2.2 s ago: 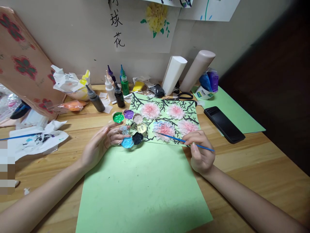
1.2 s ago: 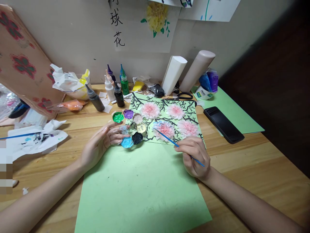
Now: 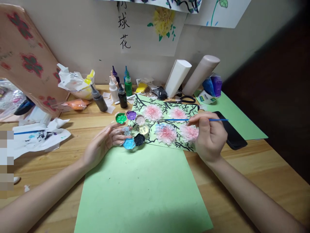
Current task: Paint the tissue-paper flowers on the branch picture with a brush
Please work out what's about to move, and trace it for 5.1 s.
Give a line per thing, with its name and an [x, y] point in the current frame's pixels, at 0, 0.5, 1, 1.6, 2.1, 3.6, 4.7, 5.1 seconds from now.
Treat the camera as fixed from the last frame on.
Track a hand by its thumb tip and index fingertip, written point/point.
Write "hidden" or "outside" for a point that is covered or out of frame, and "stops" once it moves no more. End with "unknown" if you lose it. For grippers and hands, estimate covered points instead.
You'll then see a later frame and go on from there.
thin blue paintbrush: [193, 120] [172, 116] [170, 116] [172, 114] [179, 125] [171, 115] [186, 114] [172, 117]
right hand: [203, 119]/[190, 125] [176, 109]/[171, 118] [174, 109]/[170, 118] [175, 108]/[171, 118] [184, 121]/[170, 131] [177, 107]/[170, 116] [194, 108]/[180, 120] [176, 111]/[170, 120]

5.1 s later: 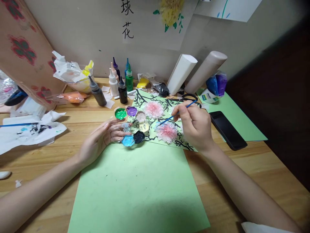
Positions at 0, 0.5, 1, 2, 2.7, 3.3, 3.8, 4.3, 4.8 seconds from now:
thin blue paintbrush: [175, 115] [173, 117] [174, 117] [160, 139] [216, 123] [212, 133] [208, 135] [216, 137] [208, 137]
right hand: [180, 108]/[173, 118] [177, 110]/[171, 119] [177, 112]/[171, 121] [168, 141]/[156, 144] [233, 122]/[220, 122] [220, 133]/[208, 130] [218, 137]/[207, 135] [221, 140]/[212, 138] [214, 140]/[207, 138]

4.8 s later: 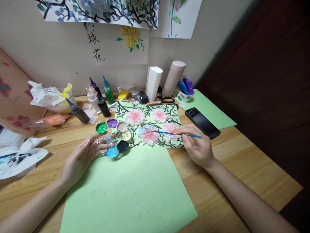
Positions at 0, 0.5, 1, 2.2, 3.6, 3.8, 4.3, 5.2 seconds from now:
thin blue paintbrush: [177, 134] [177, 133] [162, 148] [179, 130] [180, 132] [177, 133] [149, 159] [180, 129]
right hand: [183, 136]/[175, 135] [182, 135]/[175, 134] [170, 153]/[159, 150] [193, 129]/[180, 129] [192, 130]/[178, 133] [189, 131]/[176, 134] [165, 165]/[150, 163] [193, 122]/[185, 128]

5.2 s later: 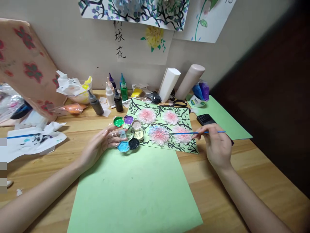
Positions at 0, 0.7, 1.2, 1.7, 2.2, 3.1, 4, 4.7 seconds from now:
thin blue paintbrush: [195, 133] [195, 135] [194, 137] [198, 136] [195, 137] [156, 163] [200, 138] [196, 140]
right hand: [211, 127]/[200, 132] [210, 131]/[197, 134] [207, 134]/[195, 139] [212, 134]/[198, 137] [209, 136]/[196, 139] [169, 176]/[154, 168] [219, 140]/[199, 142] [207, 140]/[192, 143]

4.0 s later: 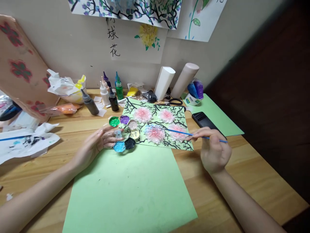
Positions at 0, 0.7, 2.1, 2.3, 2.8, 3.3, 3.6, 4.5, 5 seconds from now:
thin blue paintbrush: [194, 135] [190, 138] [187, 139] [187, 139] [182, 138] [185, 137] [162, 153] [190, 135] [184, 136]
right hand: [211, 137]/[193, 139] [200, 138]/[186, 141] [199, 138]/[185, 142] [198, 139]/[184, 142] [194, 139]/[181, 141] [198, 138]/[184, 140] [178, 160]/[164, 157] [200, 134]/[191, 138] [195, 135]/[186, 139]

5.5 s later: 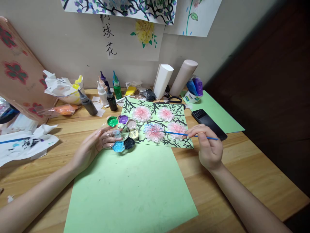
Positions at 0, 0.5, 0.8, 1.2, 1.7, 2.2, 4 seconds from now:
thin blue paintbrush: [188, 135] [187, 136] [186, 136] [187, 137] [186, 144] [163, 149] [195, 130]
flower-shaped paint palette: [123, 133] [122, 133] [122, 133] [119, 129] [123, 155] [110, 138] [99, 128]
left hand: [103, 130]/[113, 126] [103, 130]/[114, 126] [104, 130]/[113, 126] [102, 130]/[110, 124] [103, 158]/[111, 148] [87, 139]/[98, 134] unknown
right hand: [198, 133]/[187, 138] [198, 134]/[187, 139] [200, 133]/[188, 139] [212, 130]/[199, 139] [198, 140]/[195, 145] [171, 154]/[162, 152] [207, 131]/[197, 133]

